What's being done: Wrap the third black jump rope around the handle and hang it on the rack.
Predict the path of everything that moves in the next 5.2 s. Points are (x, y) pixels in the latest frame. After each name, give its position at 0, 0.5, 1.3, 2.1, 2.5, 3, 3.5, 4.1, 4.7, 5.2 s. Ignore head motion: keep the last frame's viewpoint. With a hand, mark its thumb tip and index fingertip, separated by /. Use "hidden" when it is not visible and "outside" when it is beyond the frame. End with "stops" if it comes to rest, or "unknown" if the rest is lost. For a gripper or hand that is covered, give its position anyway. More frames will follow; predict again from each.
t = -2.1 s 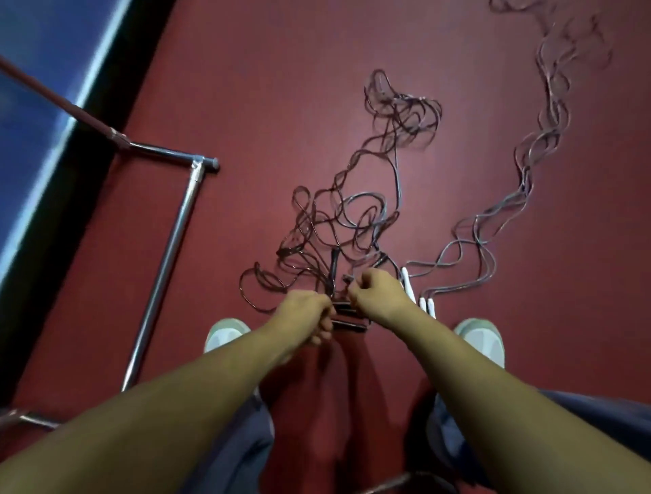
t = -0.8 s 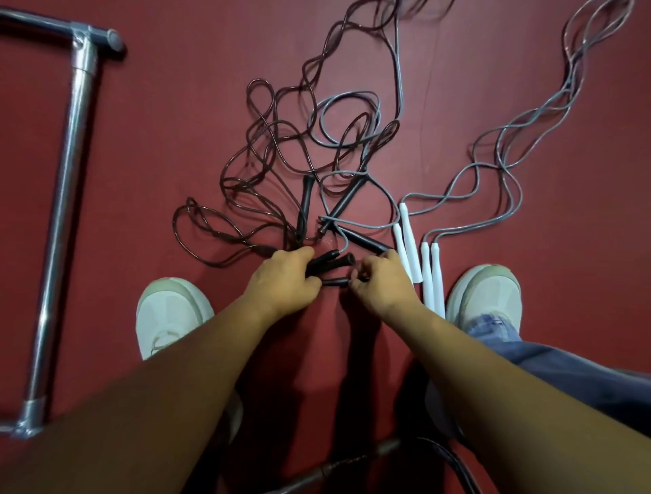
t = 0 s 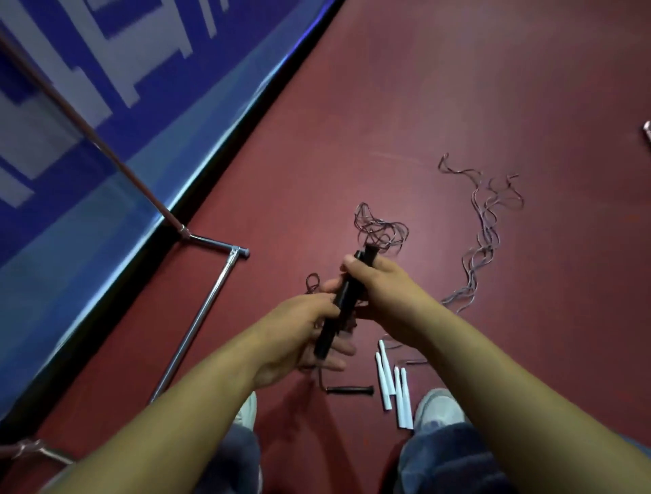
black jump rope with dark cord: (356, 277) (365, 291) (380, 275) (389, 240) (425, 211) (393, 237) (365, 283) (415, 224) (378, 268) (395, 287)
black jump rope with gray cord: (336, 318) (346, 317) (349, 308) (313, 294) (267, 263) (271, 272) (353, 235) (363, 231) stops
left hand: (342, 312)/(361, 314) (319, 258)/(339, 273) (343, 255)/(365, 274) (329, 270)/(343, 277) (279, 230)/(280, 251) (286, 255)/(301, 260) (339, 213)/(332, 211) (340, 294)/(340, 295) (335, 253)/(336, 235) (285, 273)/(285, 230)
right hand: (344, 257)/(339, 268) (337, 287)/(329, 257) (351, 263)/(348, 270) (404, 213)/(367, 235) (427, 224)/(418, 198) (399, 253)/(387, 226) (384, 313)/(359, 304) (405, 247)/(391, 231) (343, 309)/(342, 292) (362, 301)/(386, 313)

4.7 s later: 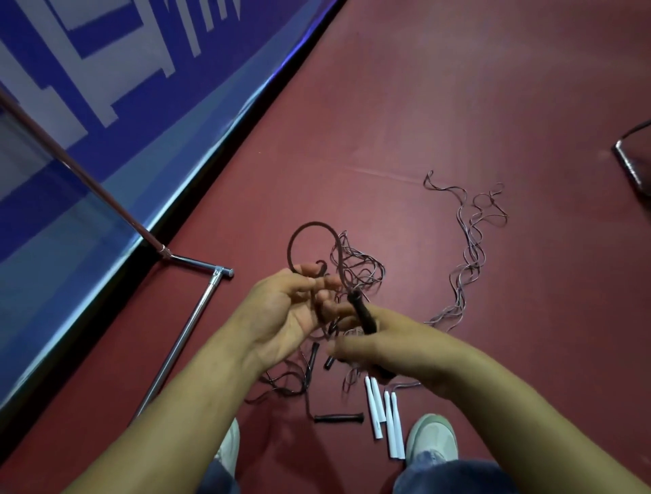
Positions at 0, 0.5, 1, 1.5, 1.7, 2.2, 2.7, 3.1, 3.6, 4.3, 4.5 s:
black jump rope with dark cord: (361, 316) (384, 333) (388, 326) (394, 293) (399, 289) (399, 280) (424, 273) (418, 279) (420, 278) (430, 277) (419, 276)
left hand: (319, 287)/(319, 268) (267, 305)/(268, 260) (342, 290)/(346, 302) (351, 292)/(362, 319) (360, 293)/(371, 321) (363, 292)/(345, 333) (421, 344)/(400, 326) (417, 330)/(394, 320) (404, 319)/(393, 283) (379, 316)/(378, 322) (372, 321)/(367, 329)
right hand: (326, 349)/(325, 330) (346, 342)/(372, 356) (355, 337)/(371, 338) (370, 276)/(372, 297) (380, 264)/(387, 288) (368, 261)/(349, 257) (414, 227)/(413, 251) (413, 227)/(412, 253) (412, 236)/(419, 258) (406, 236)/(426, 254) (389, 245)/(399, 247)

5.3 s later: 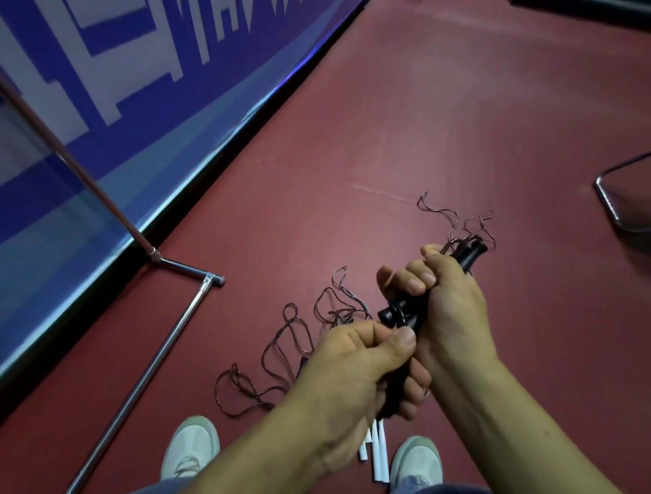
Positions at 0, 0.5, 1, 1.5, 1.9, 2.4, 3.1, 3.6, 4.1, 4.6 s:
black jump rope with dark cord: (425, 293) (413, 287) (407, 282) (401, 285) (439, 280) (435, 287) (436, 288) (433, 285) (413, 294) (407, 288)
left hand: (417, 337)/(413, 361) (418, 338)/(408, 344) (404, 322)/(388, 312) (390, 311)/(390, 271) (372, 316)/(366, 308) (401, 333)/(418, 366) (375, 319)/(389, 366) (369, 334)/(369, 343) (406, 361)/(380, 349) (391, 340)/(362, 340)
right hand: (419, 251)/(426, 250) (411, 243)/(414, 281) (406, 244)/(402, 270) (402, 251)/(398, 272) (436, 232)/(431, 253) (425, 233)/(424, 255) (437, 232)/(435, 256) (438, 239)/(432, 260) (410, 250)/(405, 274) (414, 249)/(401, 270)

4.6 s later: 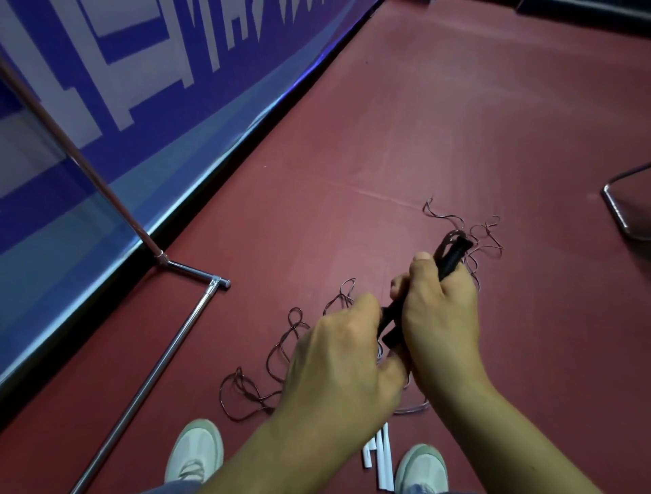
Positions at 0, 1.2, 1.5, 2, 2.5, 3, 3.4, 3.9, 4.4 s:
black jump rope with dark cord: (417, 293) (414, 293) (413, 294) (375, 333) (366, 373) (335, 418) (353, 367) (349, 351) (349, 367)
left hand: (400, 345)/(372, 345) (382, 331)/(367, 324) (392, 330)/(364, 319) (373, 356)/(350, 339) (352, 387)/(345, 363) (317, 416)/(306, 404) (335, 357)/(331, 371) (330, 346)/(347, 375) (325, 367)/(326, 383)
right hand: (423, 255)/(410, 276) (388, 267)/(390, 278) (396, 261)/(410, 268) (397, 389)/(362, 316) (383, 386)/(380, 371) (357, 404)/(347, 404) (375, 371)/(364, 356) (382, 357)/(369, 336) (405, 400)/(382, 378)

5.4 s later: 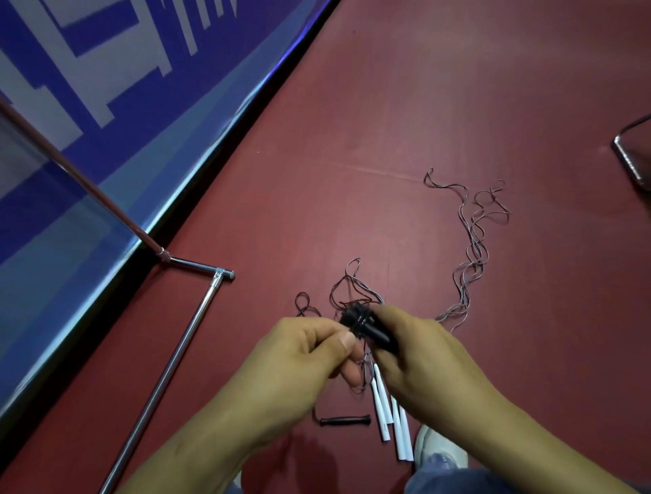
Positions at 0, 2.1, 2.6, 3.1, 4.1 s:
black jump rope with dark cord: (372, 330) hidden hidden hidden (397, 326)

